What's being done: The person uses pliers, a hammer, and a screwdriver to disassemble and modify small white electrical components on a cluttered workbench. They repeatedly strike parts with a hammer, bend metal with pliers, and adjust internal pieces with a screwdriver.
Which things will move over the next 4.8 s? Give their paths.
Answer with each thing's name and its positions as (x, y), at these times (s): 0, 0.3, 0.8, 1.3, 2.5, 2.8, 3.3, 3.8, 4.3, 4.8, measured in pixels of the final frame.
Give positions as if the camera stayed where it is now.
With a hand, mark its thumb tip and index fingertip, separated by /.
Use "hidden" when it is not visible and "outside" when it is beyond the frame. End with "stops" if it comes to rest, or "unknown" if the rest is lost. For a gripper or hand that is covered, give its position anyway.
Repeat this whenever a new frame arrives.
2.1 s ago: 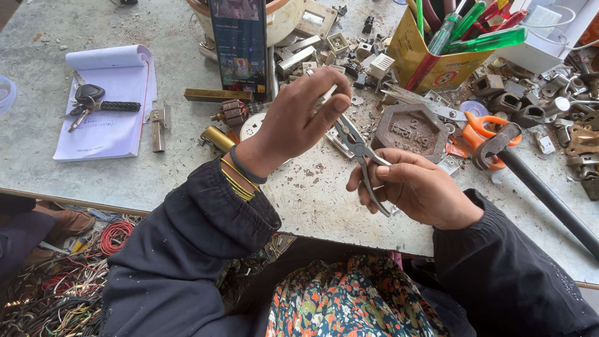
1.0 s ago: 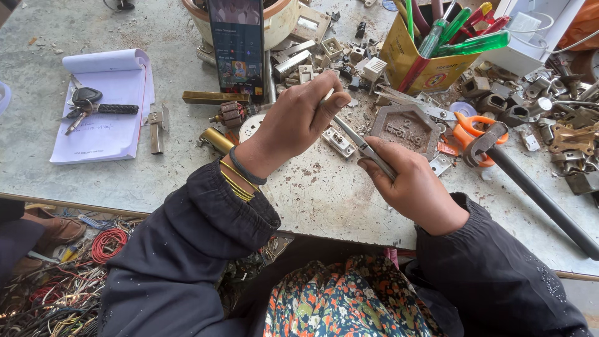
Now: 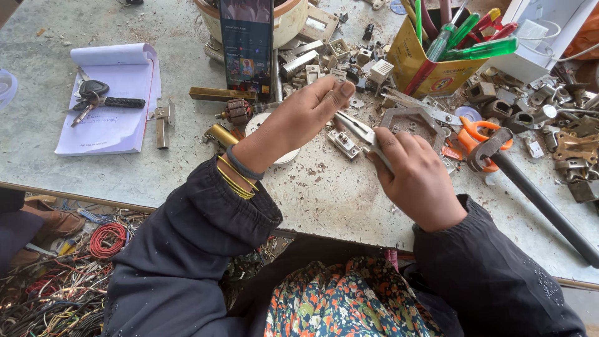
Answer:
steel long-nose pliers: (373, 140) (392, 131) (388, 130) (388, 129) (395, 123) (382, 131) (391, 126) (397, 124) (399, 122) (391, 129)
small white electrical switch: (338, 90) (349, 83) (338, 83) (341, 84) (348, 87) (335, 90) (345, 86) (351, 90) (321, 82) (330, 80)
left hand: (353, 90)/(344, 103) (348, 122)/(364, 70) (344, 86)/(344, 99) (337, 81)/(346, 34) (351, 111)/(359, 80) (324, 64)/(340, 89) (344, 95)/(351, 90) (360, 107)/(352, 46) (306, 55)/(337, 83) (319, 58)/(338, 77)
right hand: (371, 156)/(379, 131) (388, 152)/(383, 130) (383, 145)/(392, 119) (384, 147)/(391, 120) (387, 138)/(398, 113) (377, 148)/(386, 123) (387, 145)/(396, 119) (390, 139)/(400, 114) (392, 137)/(403, 114) (392, 147)/(395, 128)

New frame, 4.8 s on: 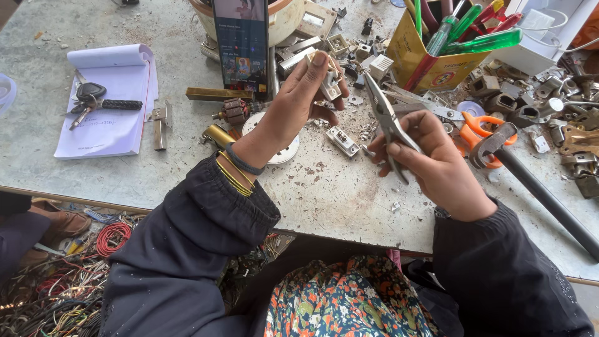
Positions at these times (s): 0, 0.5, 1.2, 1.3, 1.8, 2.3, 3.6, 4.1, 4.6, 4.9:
steel long-nose pliers: (391, 128) (373, 142) (372, 143) (371, 143) (368, 146) (368, 146) (365, 151) (365, 154) (363, 160) (384, 145)
small white electrical switch: (328, 80) (330, 88) (333, 79) (332, 78) (334, 83) (332, 81) (333, 88) (335, 91) (341, 92) (319, 92)
left hand: (316, 57)/(336, 76) (325, 68)/(349, 89) (327, 68)/(358, 55) (326, 66)/(359, 54) (329, 74)/(364, 65) (329, 70)/(361, 63) (332, 78)/(364, 68) (335, 77)/(366, 78) (343, 88)/(363, 97) (322, 66)/(343, 84)
right hand: (393, 146)/(395, 127) (390, 166)/(378, 141) (390, 162)/(380, 140) (390, 160)/(379, 139) (387, 164)/(375, 145) (386, 165)/(372, 148) (384, 171)/(368, 153) (383, 173)/(370, 162) (375, 172)/(351, 168) (382, 159)/(368, 145)

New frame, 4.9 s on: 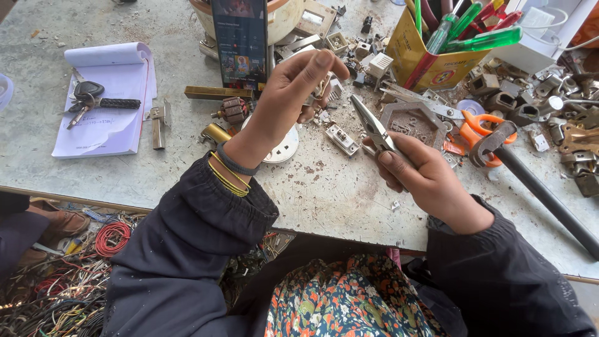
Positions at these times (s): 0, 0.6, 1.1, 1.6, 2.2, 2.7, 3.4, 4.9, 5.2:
steel long-nose pliers: (385, 143) (372, 150) (361, 158) (360, 157) (360, 156) (360, 155) (358, 157) (371, 156) (362, 147)
small white electrical switch: (319, 89) (324, 88) (335, 88) (336, 99) (331, 100) (334, 100) (333, 101) (346, 97) (328, 97)
left hand: (322, 63)/(344, 81) (317, 57)/(360, 84) (330, 66)/(364, 87) (349, 84)/(359, 97) (343, 77)/(353, 100) (345, 76)/(355, 97) (345, 84)/(353, 104) (355, 104)/(346, 113) (347, 88)/(341, 105)
right hand: (382, 157)/(368, 143) (382, 167)/(364, 156) (373, 177)/(353, 162) (372, 173)/(355, 157) (372, 173)/(353, 154) (372, 172)/(354, 162) (372, 173)/(355, 156) (367, 172)/(369, 145) (363, 161)/(365, 133)

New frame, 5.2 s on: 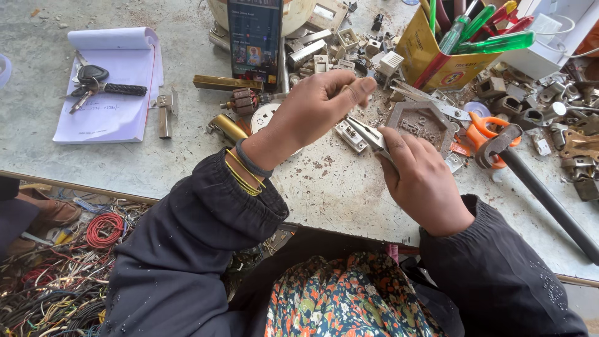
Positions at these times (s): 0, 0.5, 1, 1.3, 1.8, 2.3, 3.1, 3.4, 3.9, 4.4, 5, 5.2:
steel long-nose pliers: (379, 144) (400, 142) (400, 140) (418, 121) (396, 138) (391, 171) (400, 164) (403, 167) (398, 161) (387, 156) (396, 144) (397, 142)
small white electrical switch: (348, 92) (371, 88) (338, 84) (342, 88) (357, 92) (361, 92) (373, 98) (377, 99) (372, 96) (375, 109) (370, 107) (369, 105)
left hand: (370, 84)/(360, 101) (379, 105)/(390, 74) (340, 55)/(347, 84) (339, 55)/(346, 100) (351, 69)/(366, 98) (355, 71)/(375, 94) (370, 79)/(384, 102) (374, 92)/(383, 106) (382, 103)/(378, 102) (384, 115)/(382, 103) (386, 126)/(370, 103) (382, 119)/(358, 107)
right hand: (379, 158)/(383, 130) (395, 162)/(381, 144) (396, 158)/(400, 131) (416, 135)/(421, 106) (410, 174)/(404, 124) (389, 191)/(365, 158) (414, 164)/(368, 165) (435, 173)/(368, 175) (414, 173)/(386, 169) (397, 163)/(373, 159) (395, 157)/(400, 134) (395, 155)/(402, 133)

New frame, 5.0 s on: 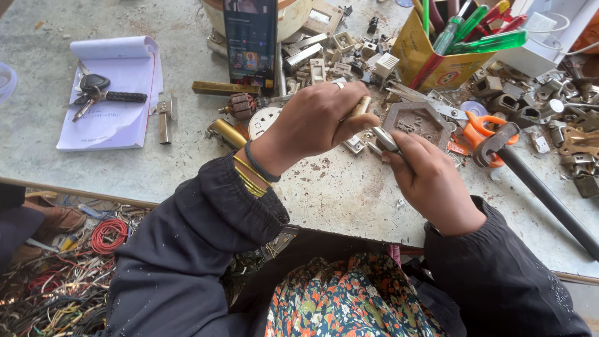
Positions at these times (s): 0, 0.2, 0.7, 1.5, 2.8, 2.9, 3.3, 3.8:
steel long-nose pliers: (389, 143) (390, 141) (405, 126) (393, 114) stops
small white electrical switch: (359, 107) (359, 104) (341, 96) (352, 106) (283, 63) (290, 70) (311, 75) (301, 74)
green-handled screwdriver: (471, 24) (471, 24) (471, 24) hidden (459, 19) (452, 22) outside (392, 85)
left hand: (374, 125)/(360, 103) (371, 118)/(348, 107) (338, 62)/(356, 114) (352, 74)/(366, 117) (259, 32)/(304, 60) (271, 36)/(312, 61) (301, 48)/(335, 73) (286, 32)/(333, 60)
right hand: (386, 156)/(390, 133) (386, 154)/(393, 132) (401, 137)/(411, 117) (450, 111)/(453, 84) (478, 18)/outside (475, 23)/(469, 8) outside (397, 95)/(403, 77)

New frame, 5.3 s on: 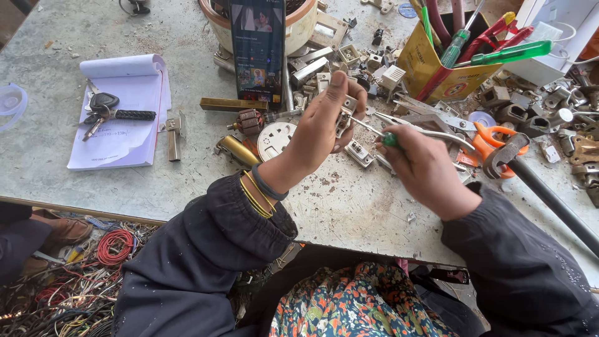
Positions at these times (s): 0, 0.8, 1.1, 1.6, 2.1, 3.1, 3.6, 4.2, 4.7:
small white electrical switch: (343, 114) (349, 113) (347, 126) (338, 133) (331, 135) (329, 121) (340, 123) (340, 133) (335, 120)
green-handled screwdriver: (386, 138) (396, 131) (394, 135) (387, 140) (381, 140) (366, 147) (364, 163) (390, 147) (382, 146)
left hand: (335, 78)/(361, 109) (371, 115)/(384, 103) (378, 132)/(399, 116) (336, 73)/(363, 130) (333, 74)/(346, 121) (309, 69)/(337, 100) (323, 72)/(348, 104) (365, 97)/(374, 93) (348, 88)/(346, 83)
right hand: (383, 148)/(386, 133) (389, 140)/(398, 125) (389, 146)/(398, 133) (381, 153)/(391, 136) (374, 153)/(385, 137) (361, 155)/(376, 159) (372, 151)/(364, 170) (399, 143)/(382, 167) (381, 151)/(370, 166)

